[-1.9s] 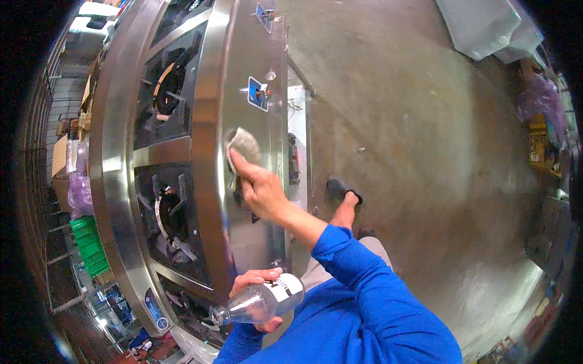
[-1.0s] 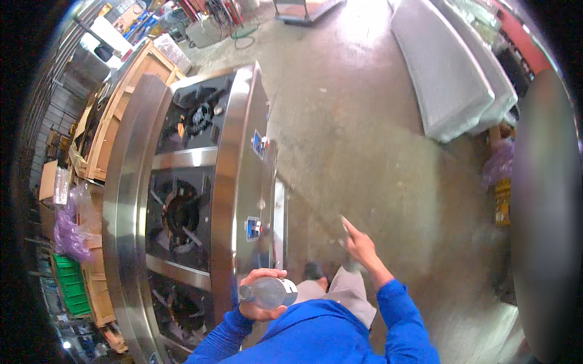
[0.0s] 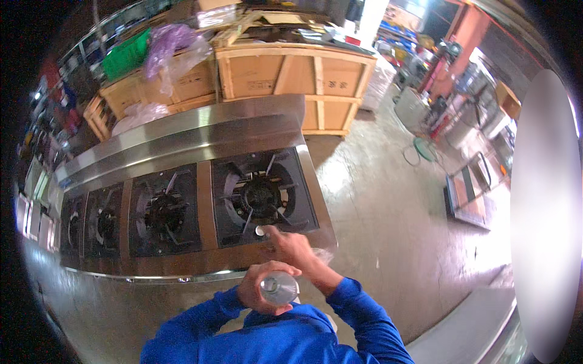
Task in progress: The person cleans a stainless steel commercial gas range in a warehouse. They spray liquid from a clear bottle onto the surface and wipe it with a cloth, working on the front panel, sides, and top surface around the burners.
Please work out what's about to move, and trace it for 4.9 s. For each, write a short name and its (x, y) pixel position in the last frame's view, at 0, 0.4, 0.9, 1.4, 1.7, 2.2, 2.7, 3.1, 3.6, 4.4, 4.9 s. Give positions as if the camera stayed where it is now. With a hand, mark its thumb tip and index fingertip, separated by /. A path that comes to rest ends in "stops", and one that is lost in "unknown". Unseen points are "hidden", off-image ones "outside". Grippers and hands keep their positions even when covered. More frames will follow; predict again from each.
clear plastic bottle: (279, 288) (272, 278) (406, 223) (434, 180) (440, 140) (443, 128) (444, 113) (440, 103) (448, 127) (471, 174) (465, 209)
gray wiping cloth: (319, 257) (313, 242) (418, 225) (443, 190) (451, 157) (449, 127) (451, 112) hidden hidden hidden (458, 201)
small white bottle cap: (261, 231) hidden hidden hidden hidden hidden hidden hidden hidden hidden (461, 213)
left hand: (288, 308)/(290, 273) (292, 290)/(271, 260) (410, 236)/(403, 216) (438, 188)/(431, 177) (445, 147)/(439, 138) (448, 134)/(441, 127) (448, 117)/(441, 113) (444, 108)/(437, 106) (452, 126)/(446, 129) (472, 170)/(469, 176) (467, 202)/(459, 210)
right hand: (271, 249)/(273, 233) (262, 241)/(269, 232) (421, 206)/(416, 206) (440, 171)/(436, 173) (443, 142)/(441, 144) (447, 115)/(443, 120) (448, 102)/(444, 104) (441, 96)/(438, 95) (448, 118)/(444, 120) (473, 176)/(469, 175) (460, 206)/(454, 211)

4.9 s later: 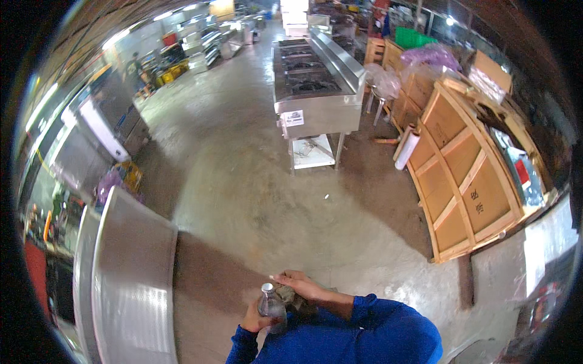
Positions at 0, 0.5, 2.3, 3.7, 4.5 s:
clear plastic bottle: (271, 308) (236, 203) (234, 153) (240, 158) (203, 180)
gray wiping cloth: (290, 298) (259, 209) (316, 117) (343, 129) (235, 215)
small white bottle cap: (267, 288) (240, 189) (238, 154) (238, 156) (205, 179)
left hand: (282, 320)/(276, 296) (237, 211)/(244, 199) (230, 157)/(238, 158) (235, 164)/(247, 160) (202, 191)/(213, 182)
right hand: (276, 276)/(278, 284) (259, 211)/(260, 206) (305, 114)/(321, 117) (333, 128)/(348, 129) (241, 210)/(245, 213)

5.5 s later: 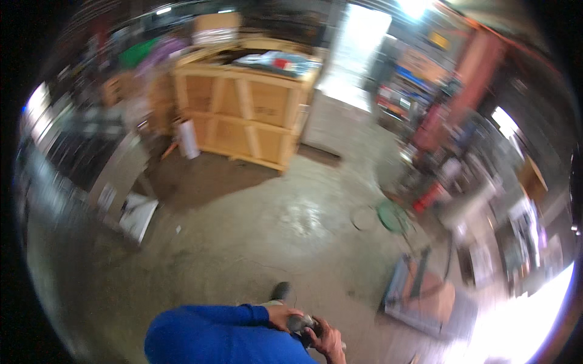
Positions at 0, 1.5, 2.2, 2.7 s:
clear plastic bottle: (299, 324) (381, 150) hidden hidden
gray wiping cloth: (314, 339) hidden (383, 140) (407, 149)
left hand: (289, 334)/(302, 319) (381, 155)/(380, 148) (350, 142)/(342, 144) (353, 139)/(352, 141)
right hand: (308, 328)/(316, 318) (383, 145)/(386, 147) (387, 137)/(390, 144) (409, 150)/(410, 155)

